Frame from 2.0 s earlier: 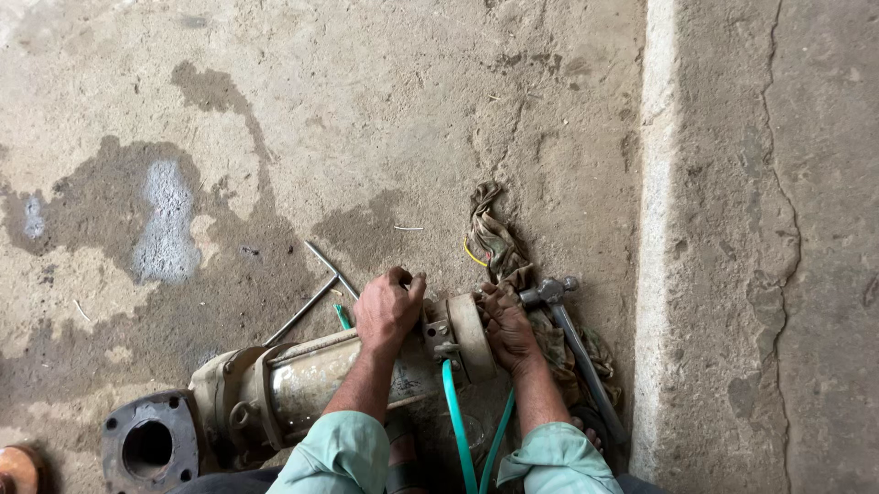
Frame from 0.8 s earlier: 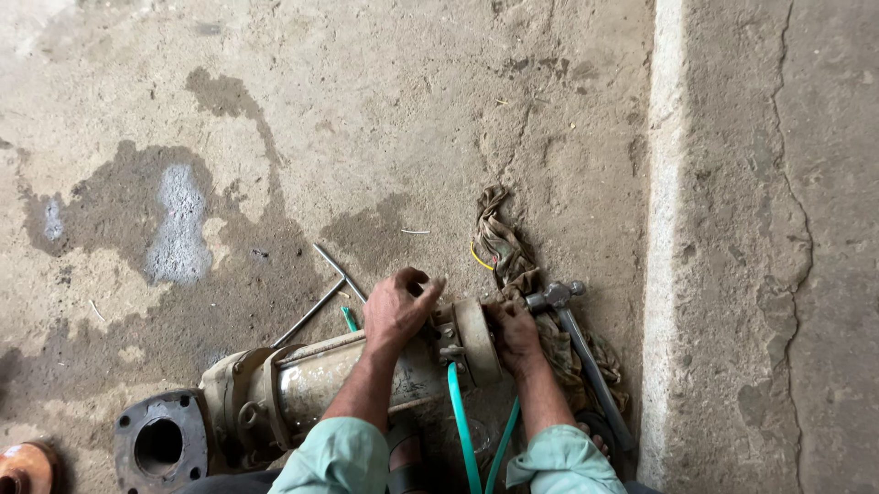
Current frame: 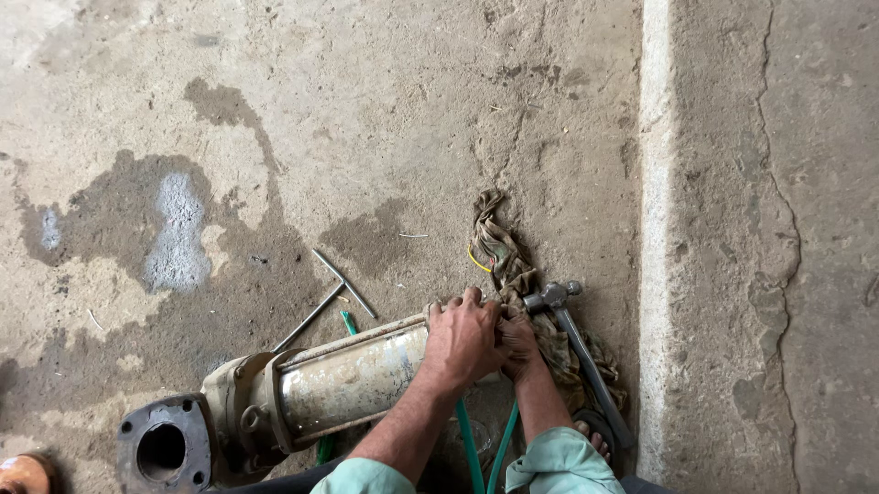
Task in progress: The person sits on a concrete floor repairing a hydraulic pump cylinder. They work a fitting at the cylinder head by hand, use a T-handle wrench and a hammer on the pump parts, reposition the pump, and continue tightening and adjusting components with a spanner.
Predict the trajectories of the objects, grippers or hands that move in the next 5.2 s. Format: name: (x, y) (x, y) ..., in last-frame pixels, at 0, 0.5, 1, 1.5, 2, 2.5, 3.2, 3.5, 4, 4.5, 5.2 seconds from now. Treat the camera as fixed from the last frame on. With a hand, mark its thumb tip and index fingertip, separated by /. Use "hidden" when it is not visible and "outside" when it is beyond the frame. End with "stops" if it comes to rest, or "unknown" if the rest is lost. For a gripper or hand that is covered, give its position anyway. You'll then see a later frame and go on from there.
left hand: (498, 350)/(492, 311) (501, 348)/(498, 318) (484, 300)/(480, 276) (465, 306)/(469, 278) (465, 305)/(473, 283) stops

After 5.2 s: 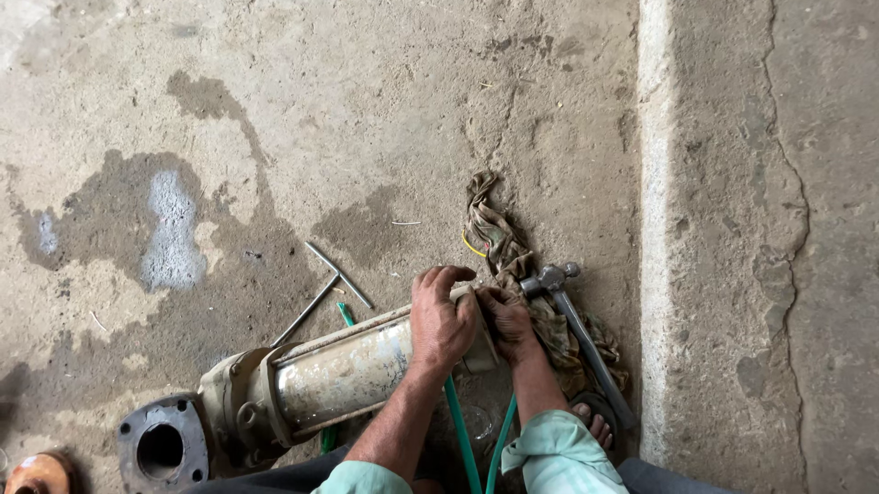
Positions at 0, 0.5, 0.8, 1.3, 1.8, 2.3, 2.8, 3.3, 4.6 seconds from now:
left hand: (463, 297)/(468, 275) (484, 309)/(491, 296) (485, 328)/(487, 308) (489, 331)/(492, 298) (487, 332)/(491, 300) (457, 290)/(460, 263) (459, 292)/(464, 270) (459, 290)/(464, 267) (462, 283)/(466, 260)
right hand: (481, 285)/(475, 285) (478, 283)/(476, 283) (475, 286)/(472, 283) (478, 284)/(473, 283) (484, 288)/(479, 281) (478, 288)/(471, 287) (475, 285)/(471, 285) (476, 271)/(474, 284) (495, 325)/(496, 355)

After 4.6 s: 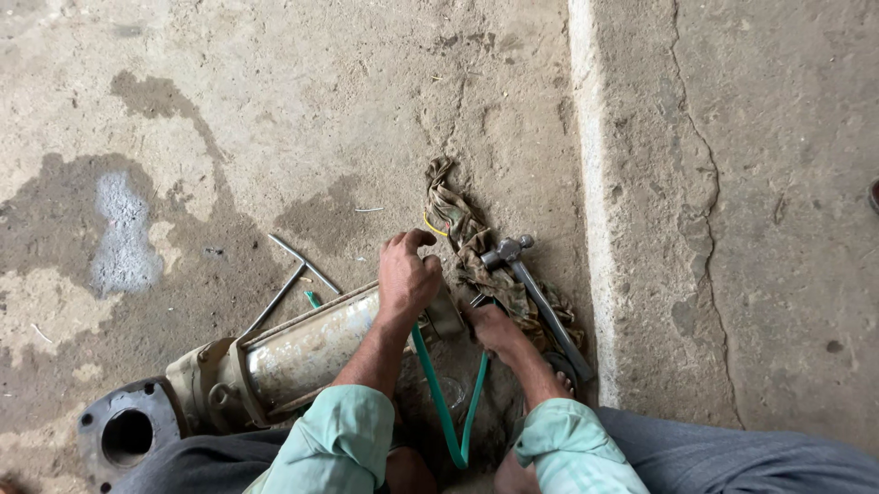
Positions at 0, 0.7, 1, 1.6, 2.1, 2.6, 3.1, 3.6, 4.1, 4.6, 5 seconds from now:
left hand: (426, 262)/(428, 241) (428, 261)/(430, 240) (428, 262)/(429, 241) (423, 264)/(426, 243) (424, 263)/(426, 243) (428, 259)/(428, 241) (447, 253)/(429, 241) (408, 249)/(405, 223) (423, 244)/(422, 234) (422, 244)/(423, 229) (420, 248)/(424, 236)
right hand: (461, 305)/(464, 335) (467, 312)/(459, 324) (463, 302)/(459, 327) (458, 299)/(462, 332) (459, 301)/(465, 328) (475, 288)/(475, 301) (471, 281)/(477, 277) (439, 289)/(440, 268) (449, 269)/(429, 278) (433, 309)/(433, 270) (451, 286)/(442, 270)

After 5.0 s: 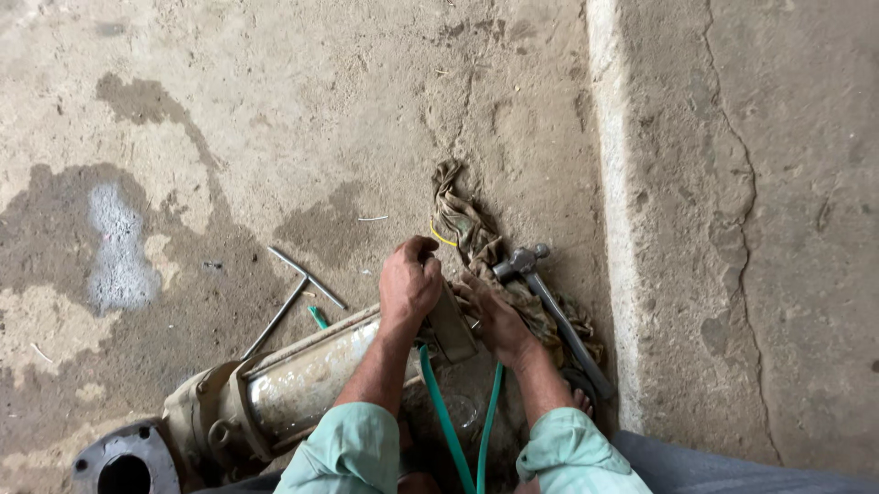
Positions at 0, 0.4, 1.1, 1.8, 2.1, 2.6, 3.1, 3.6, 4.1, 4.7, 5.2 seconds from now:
small brown metal ring fitting: hidden hidden hidden (477, 311) (488, 327) (503, 349) (502, 324) (492, 330) (483, 329) (491, 326) (515, 342)
left hand: (428, 259)/(432, 245) (431, 258)/(432, 243) (447, 277)/(438, 263) (453, 274)/(450, 266) (456, 278)/(454, 274) (461, 286)/(451, 273) (467, 296)/(447, 271) (463, 288)/(457, 273) (461, 277)/(462, 273) (475, 300)/(456, 271) (470, 290)/(458, 277)
right hand: (462, 298)/(451, 278) (444, 276)/(450, 275) (473, 291)/(461, 294) (489, 310)/(477, 291) (499, 310)/(497, 309) (501, 358)/(497, 345) (494, 332)/(500, 318) (498, 307)/(483, 314) (488, 309)/(469, 305) (511, 295)/(488, 305) (515, 353)/(510, 338)

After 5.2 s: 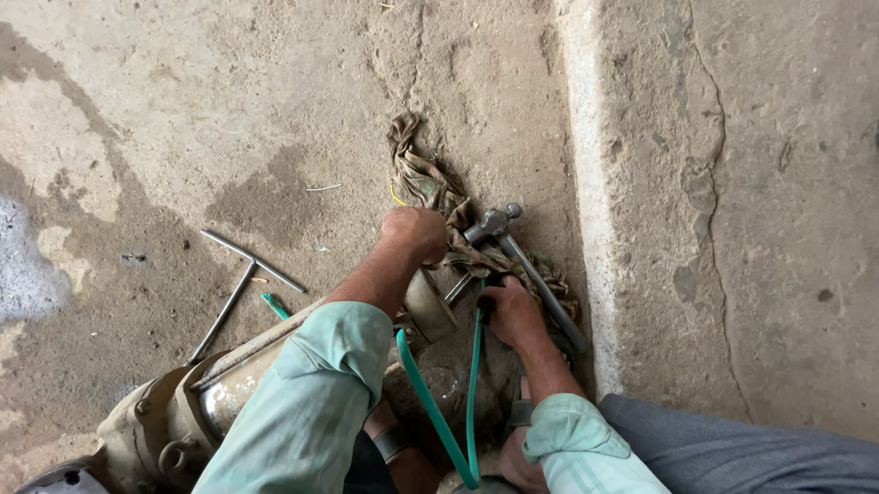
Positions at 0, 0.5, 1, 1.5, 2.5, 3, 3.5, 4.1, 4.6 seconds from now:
small brown metal ring fitting: (488, 303) (487, 303) (491, 299) (477, 291) (450, 275) (454, 273) (443, 275) (447, 274) (441, 281)
left hand: (438, 256)/(425, 244) (441, 244)/(428, 235) (444, 262)/(418, 236) (444, 266)/(426, 241) (433, 252)/(430, 239) (449, 271)/(424, 244) (427, 258)/(426, 253) (432, 264)/(420, 245) (436, 279)/(423, 260)
right hand: (488, 314)/(482, 300) (494, 311)/(486, 295) (490, 308)/(490, 294) (481, 272)/(475, 254) (439, 279)/(435, 266) (443, 278)/(443, 261) (436, 278)/(436, 266) (438, 273)/(438, 267) (441, 270)/(436, 268)

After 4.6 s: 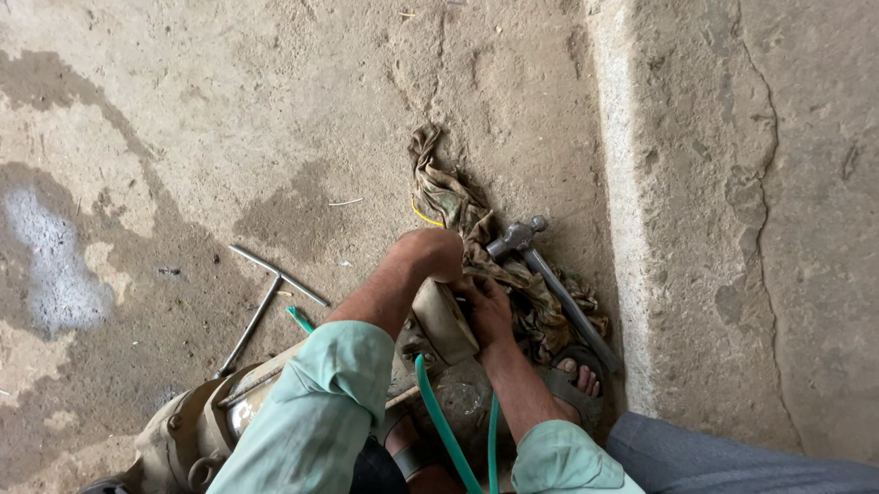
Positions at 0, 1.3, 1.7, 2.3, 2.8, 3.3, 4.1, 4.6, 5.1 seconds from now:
small brown metal ring fitting: (464, 291) hidden hidden hidden hidden hidden hidden (517, 237) (568, 259)
left hand: (459, 290)/(446, 270) (460, 290)/(436, 258) (456, 282)/(440, 257) (451, 282)/(439, 256) (454, 278)/(452, 258) (453, 267)/(453, 262) (460, 272)/(455, 255) (512, 211)/(513, 196) (564, 228)/(586, 214)
right hand: (465, 280)/(459, 277) (462, 279)/(457, 278) (465, 279)/(458, 277) (466, 279)/(458, 278) (463, 279)/(457, 279) (464, 277)/(455, 278) (464, 272)/(453, 275) (533, 220)/(529, 210) (596, 251)/(595, 232)

